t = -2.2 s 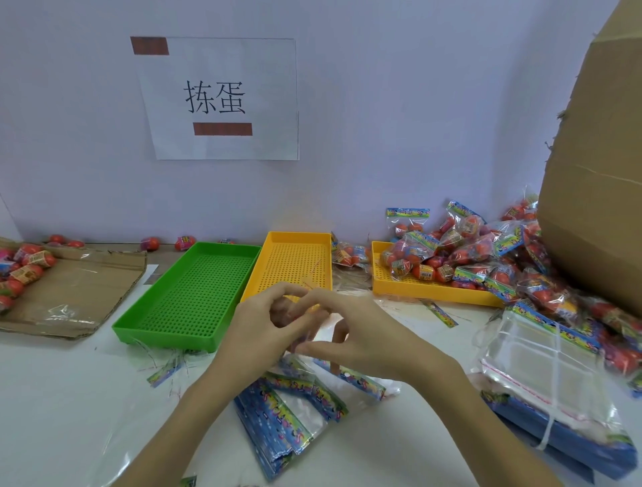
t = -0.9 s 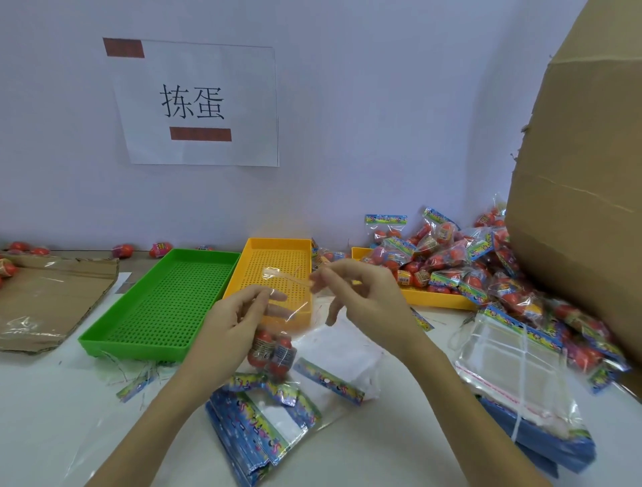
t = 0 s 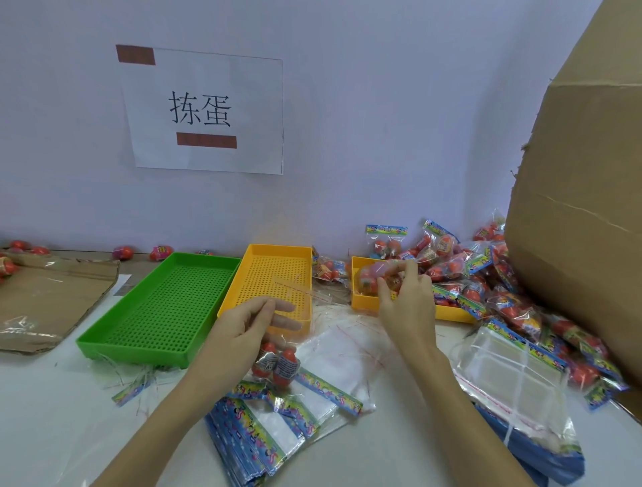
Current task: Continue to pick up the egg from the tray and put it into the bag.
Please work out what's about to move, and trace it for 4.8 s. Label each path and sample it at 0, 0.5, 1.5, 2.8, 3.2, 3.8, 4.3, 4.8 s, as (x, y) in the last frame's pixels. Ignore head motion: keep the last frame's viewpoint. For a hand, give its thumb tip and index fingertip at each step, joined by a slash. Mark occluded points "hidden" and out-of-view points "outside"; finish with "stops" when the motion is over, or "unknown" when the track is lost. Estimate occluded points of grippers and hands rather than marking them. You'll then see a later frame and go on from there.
red toy egg with label: (394, 282) (316, 269) (285, 334) hidden (270, 343) (279, 339) (284, 329) (281, 332)
red toy egg with label: (420, 292) (420, 292) (420, 292) hidden hidden (324, 267) (311, 285) (302, 318)
left hand: (269, 303)/(290, 311) (271, 305)/(292, 311) (279, 302)/(304, 303) unknown
right hand: (379, 277)/(390, 270) (315, 277)/(318, 262) (293, 315)/(295, 311) unknown

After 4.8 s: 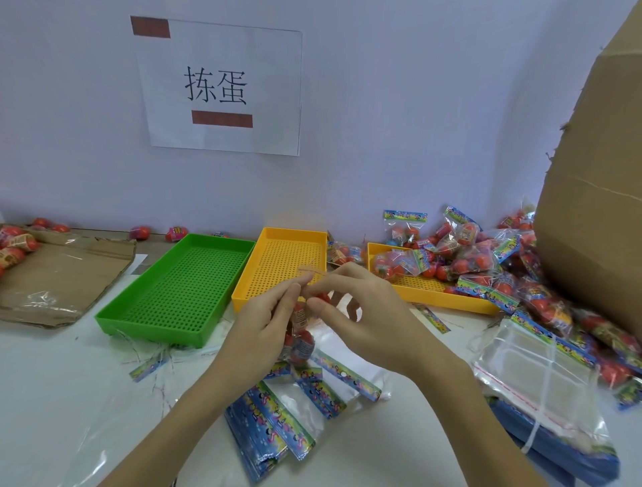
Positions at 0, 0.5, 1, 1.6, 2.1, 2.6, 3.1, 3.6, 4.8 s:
clear bag of toy eggs with blue header: (297, 339) (296, 336) (305, 351) (310, 359) (307, 370) (304, 371) (301, 335) (301, 336) (313, 338)
red toy egg with label: (297, 315) (293, 314) (302, 330) (308, 337) (306, 347) (303, 348) (296, 319) (296, 319) (305, 320)
red toy egg with label: (318, 302) (313, 317) (325, 333) (331, 344) (328, 351) (327, 358) (319, 318) (319, 318) (328, 320)
left hand: (298, 286)/(318, 272) (284, 279)/(310, 276) (301, 297)/(315, 297) (305, 297)/(319, 299) (307, 311)/(321, 307) (303, 305)/(316, 306) (280, 288)/(282, 284) (283, 289)/(286, 289) (279, 306)/(285, 290)
right hand: (311, 301)/(303, 291) (319, 295)/(310, 294) (329, 288)/(325, 287) (313, 292)/(309, 285) (317, 298)/(316, 296) (329, 290)/(336, 290) (373, 292)/(372, 283) (361, 294)/(346, 291) (344, 301)/(336, 287)

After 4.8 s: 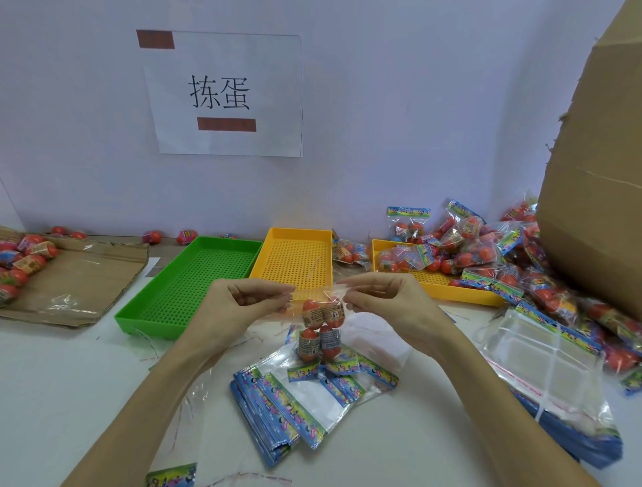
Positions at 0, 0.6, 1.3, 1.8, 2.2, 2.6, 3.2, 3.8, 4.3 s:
clear bag of toy eggs with blue header: (321, 331) (319, 332) (305, 334) (319, 322) (324, 316) (330, 315) (323, 286) (301, 317) (290, 304)
left hand: (287, 302)/(293, 286) (282, 303)/(295, 300) (303, 299)/(308, 302) (296, 289)/(299, 294) (294, 285)/(296, 288) (305, 296)/(306, 304) (299, 291)/(297, 291) (289, 279)/(282, 267) (267, 260)/(258, 255)
right hand: (350, 295)/(341, 282) (351, 300)/(340, 299) (348, 286)/(333, 287) (340, 283)/(334, 290) (347, 277)/(342, 284) (343, 273)/(340, 280) (321, 293)/(318, 278) (335, 280)/(330, 288) (340, 263)/(323, 275)

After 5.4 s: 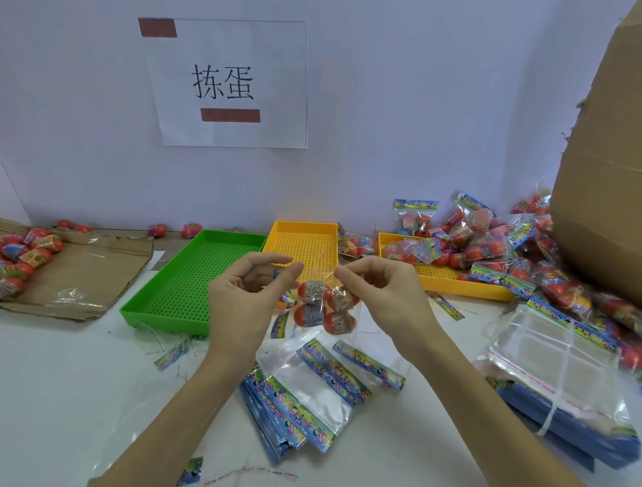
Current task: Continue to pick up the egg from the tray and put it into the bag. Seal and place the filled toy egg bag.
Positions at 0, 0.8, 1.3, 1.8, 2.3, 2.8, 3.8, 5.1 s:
clear bag of toy eggs with blue header: (319, 305) (322, 305) (329, 280) (326, 278) (526, 217) (556, 255) stops
empty clear bag with blue header: hidden hidden hidden hidden (341, 356) (342, 346) (313, 270) (329, 299)
left hand: (298, 267)/(287, 257) (330, 291)/(335, 279) (315, 292)/(313, 283) (294, 276)/(317, 282) (350, 380)/(364, 338) (342, 354)/(354, 322) (267, 266)/(275, 279) (333, 316)/(317, 319)
right hand: (339, 270)/(338, 274) (336, 271)/(329, 272) (357, 250)/(353, 251) (348, 273)/(340, 283) (449, 251)/(471, 247) (387, 278)/(368, 273) (371, 267)/(366, 268) (370, 266)/(359, 265)

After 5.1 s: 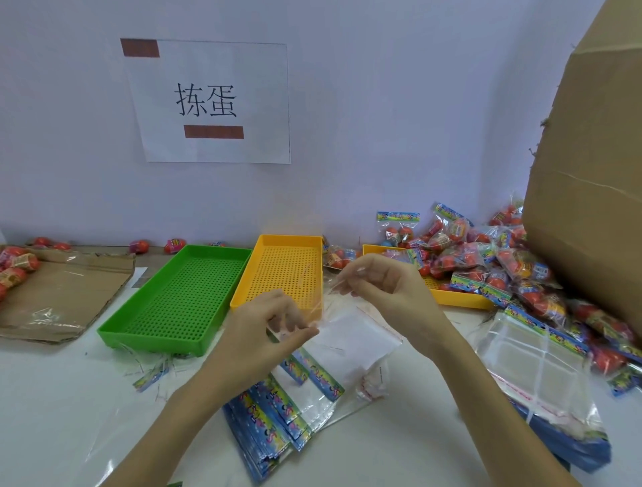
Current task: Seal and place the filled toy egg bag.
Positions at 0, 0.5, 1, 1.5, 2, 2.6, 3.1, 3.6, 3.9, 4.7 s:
empty clear bag with blue header: (311, 313) (369, 265) (324, 298) (330, 303) (308, 311) (306, 314) (305, 331) (305, 332) (301, 334) (293, 337)
left hand: (315, 330)/(299, 334) (305, 343)/(282, 338) (286, 316)/(281, 309) (285, 301)/(270, 311) (275, 301)/(279, 295) (303, 313)/(298, 298) (316, 330)/(308, 307) (318, 329)/(310, 318) (314, 322)/(310, 311) (319, 330)/(315, 311)
right hand: (351, 280)/(340, 279) (413, 258)/(400, 249) (368, 277)/(357, 277) (371, 278)/(360, 280) (357, 285)/(347, 293) (363, 253)/(348, 242) (332, 285)/(330, 283) (338, 294)/(327, 290) (326, 302)/(331, 284) (308, 310)/(309, 315)

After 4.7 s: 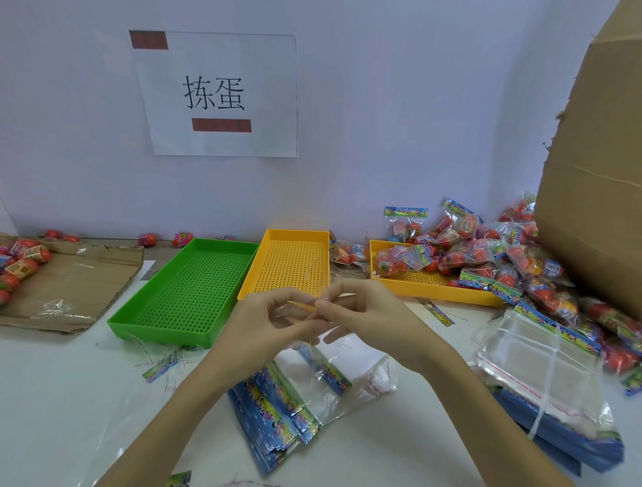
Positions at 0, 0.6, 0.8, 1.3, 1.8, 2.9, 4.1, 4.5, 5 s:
empty clear bag with blue header: (301, 331) (305, 329) (294, 319) (268, 294) (281, 303) (296, 314) (301, 320) (301, 303) (299, 307)
left hand: (327, 324)/(323, 306) (326, 328)/(324, 311) (313, 315)/(306, 306) (274, 284)/(269, 281) (291, 295)/(285, 286) (311, 312)/(305, 292) (332, 347)/(318, 270) (314, 322)/(307, 302) (318, 323)/(310, 305)
right hand: (316, 304)/(316, 309) (327, 275)/(315, 304) (306, 301)/(310, 290) (368, 281)/(365, 277) (388, 280)/(377, 270) (330, 280)/(326, 269) (316, 305)/(310, 313) (385, 242)/(364, 266) (423, 264)/(444, 271)

